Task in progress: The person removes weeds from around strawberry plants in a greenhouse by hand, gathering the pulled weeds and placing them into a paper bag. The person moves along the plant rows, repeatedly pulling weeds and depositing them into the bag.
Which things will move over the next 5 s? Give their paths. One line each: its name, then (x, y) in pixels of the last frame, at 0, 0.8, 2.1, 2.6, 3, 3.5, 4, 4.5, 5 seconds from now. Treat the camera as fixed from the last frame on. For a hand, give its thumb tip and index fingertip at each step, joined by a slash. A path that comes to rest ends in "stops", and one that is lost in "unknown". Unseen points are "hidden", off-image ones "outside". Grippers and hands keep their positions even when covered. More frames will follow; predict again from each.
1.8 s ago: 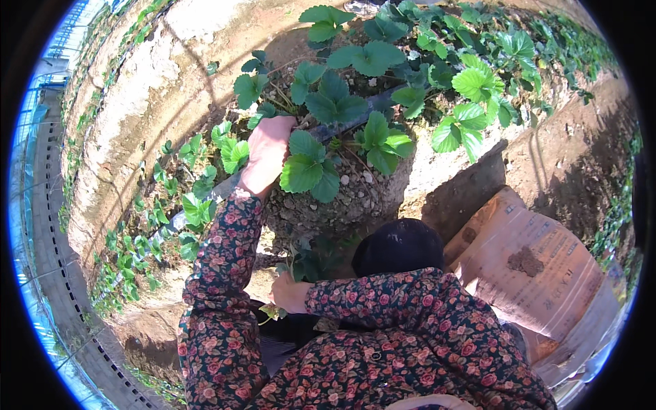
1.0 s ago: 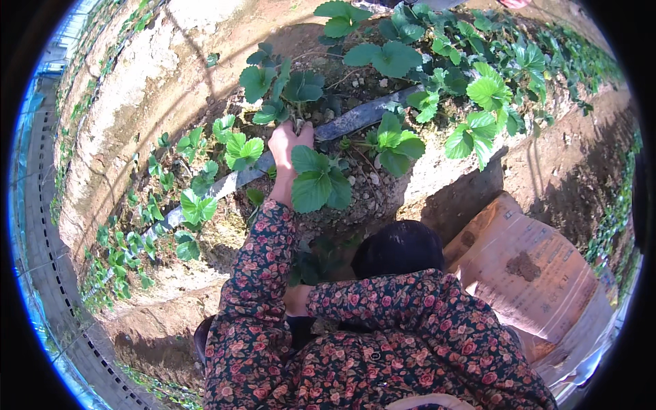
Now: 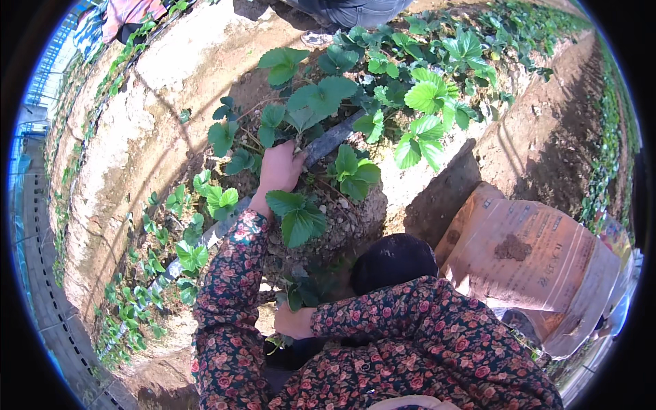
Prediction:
bunch of weeds and leaves: (297, 295) (237, 255) (279, 303) (280, 300) (279, 302) (277, 303) (275, 301) (239, 286) (222, 274)
left hand: (305, 156)/(298, 156) (230, 262)/(221, 253) (245, 149)/(245, 141) (257, 161)/(254, 160) (242, 157)/(239, 163) (246, 163)/(237, 172) (319, 165)/(314, 159) (176, 157)/(184, 174) (190, 266)/(181, 246)
right hand: (291, 327)/(292, 323) (213, 256)/(213, 242) (252, 336)/(246, 327) (256, 327)/(248, 324) (254, 332)/(245, 328) (252, 338)/(247, 332) (243, 330)/(242, 326) (251, 293)/(248, 279) (200, 285)/(186, 262)

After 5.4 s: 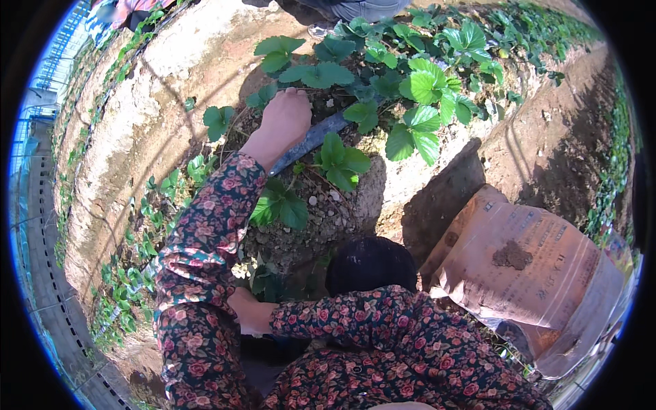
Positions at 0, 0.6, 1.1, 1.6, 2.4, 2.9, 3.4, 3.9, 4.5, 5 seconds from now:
bunch of weeds and leaves: (260, 285) hidden hidden (287, 282) (285, 284) (253, 280) (303, 275) (276, 251) (253, 221) (247, 284)
left hand: (309, 107)/(304, 104) (364, 105)/(355, 100) (357, 99)/(355, 98) (259, 67)/(265, 65) (323, 87)/(324, 83) (216, 85)/(231, 87) (346, 85)/(344, 85) (257, 125)/(258, 119) (233, 221)/(229, 216) (361, 93)/(363, 91)
right hand: (235, 314)/(229, 308) (252, 324)/(247, 319) (258, 327)/(255, 323) (260, 325)/(259, 321) (253, 323)/(254, 320) (232, 312)/(235, 309) (235, 319)/(233, 310) (238, 276)/(242, 260) (221, 216)/(222, 212) (203, 281)/(207, 267)

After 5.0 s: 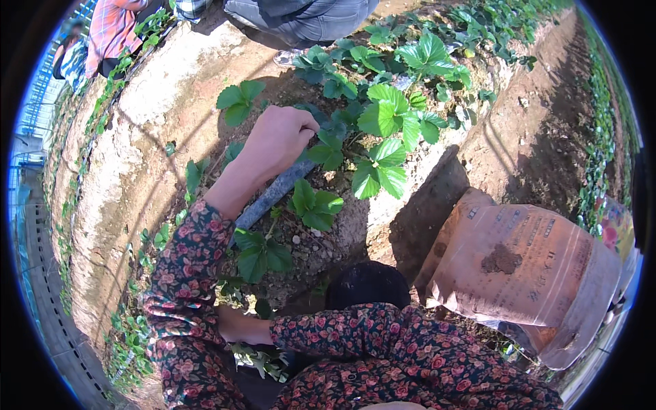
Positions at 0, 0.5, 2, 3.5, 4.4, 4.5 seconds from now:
bunch of weeds and leaves: (248, 323) (258, 328) hidden (227, 264) (276, 352) (275, 356)
left hand: (319, 136)/(321, 133) (336, 155)/(348, 145) (329, 140)/(329, 137) (224, 279)/(219, 272) (362, 153)/(361, 151) (364, 152)/(362, 151)
right hand: (207, 326)/(209, 312) (224, 345)/(222, 330) (252, 321)/(251, 306) (217, 255)/(207, 254) (230, 329)/(231, 313) (230, 329)/(231, 313)

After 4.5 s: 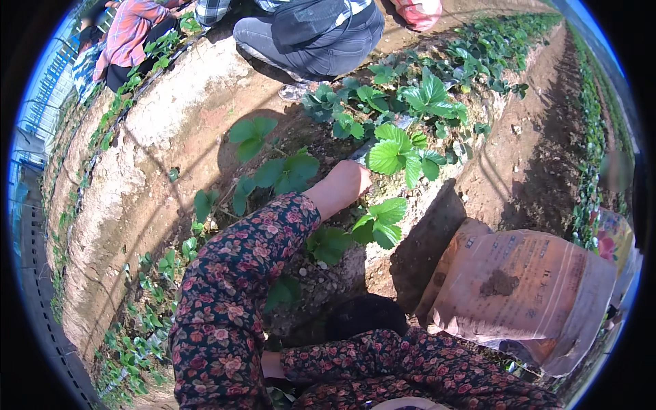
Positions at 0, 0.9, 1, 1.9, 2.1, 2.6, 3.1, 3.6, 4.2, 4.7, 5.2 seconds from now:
brown paper bag: (515, 292) (515, 292) (515, 292) (534, 267) (552, 216) (572, 143) (568, 128) (572, 114) (565, 121) stops
bunch of weeds and leaves: (277, 387) (548, 356) hidden hidden hidden hidden hidden hidden hidden hidden hidden
left hand: (356, 186)/(355, 184) (141, 317)/(141, 308) (152, 356)/(153, 349) unknown
right hand: (230, 362)/(229, 346) (528, 380)/(528, 339) unknown

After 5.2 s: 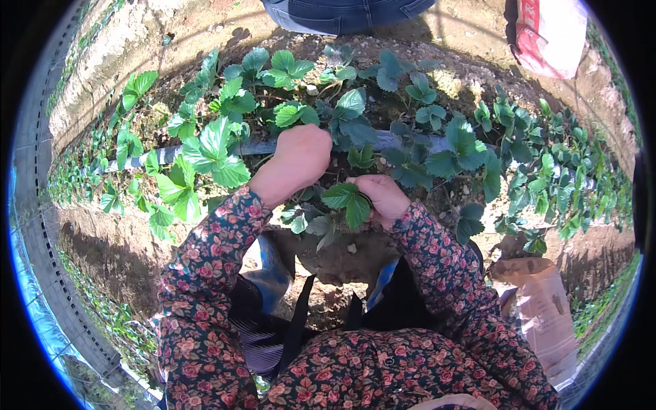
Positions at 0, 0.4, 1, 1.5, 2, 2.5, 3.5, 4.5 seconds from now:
bunch of weeds and leaves: hidden hidden hidden hidden hidden (301, 129) (425, 140) (418, 150)
left hand: (322, 159)/(314, 152) (329, 155)/(314, 156) (333, 166)/(330, 165) (314, 162)/(303, 153) (350, 151)/(340, 140) (317, 138)/(311, 137) (302, 104)/(303, 91) (416, 172)/(412, 167)
right hand: (350, 179)/(342, 190) (354, 181)/(344, 194) (353, 186)/(348, 195) (350, 189)/(348, 200) (341, 199)/(344, 203) (345, 196)/(348, 205) (472, 131)/(417, 125) (436, 136)/(426, 129)

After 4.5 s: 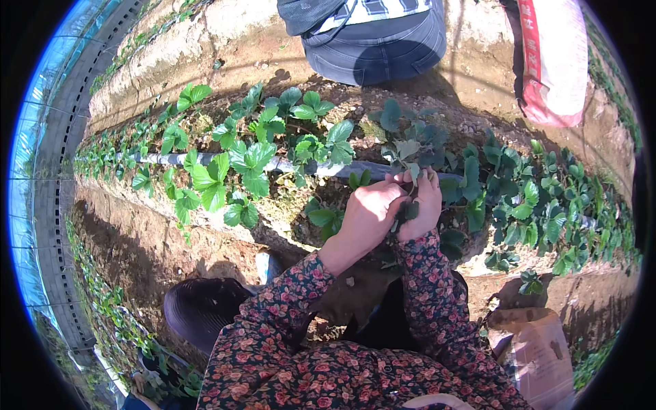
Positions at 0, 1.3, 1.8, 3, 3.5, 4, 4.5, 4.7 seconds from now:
bunch of weeds and leaves: (408, 179) (399, 181) (397, 177) (396, 172) (395, 169) (384, 173) (400, 172) (406, 171)
left hand: (404, 196)/(401, 193) (319, 146)/(315, 144) (331, 155)/(326, 156) (312, 138)/(301, 139) (326, 144)/(317, 145) (355, 151)/(345, 152) (320, 145)/(323, 136) (320, 151)/(321, 144)
right hand: (424, 169)/(416, 163) (420, 165)/(398, 160) (427, 167)/(398, 159) (390, 170)/(386, 168) (390, 168)/(387, 169) (388, 164)/(383, 168) (400, 162)/(391, 168) (404, 160)/(396, 166)

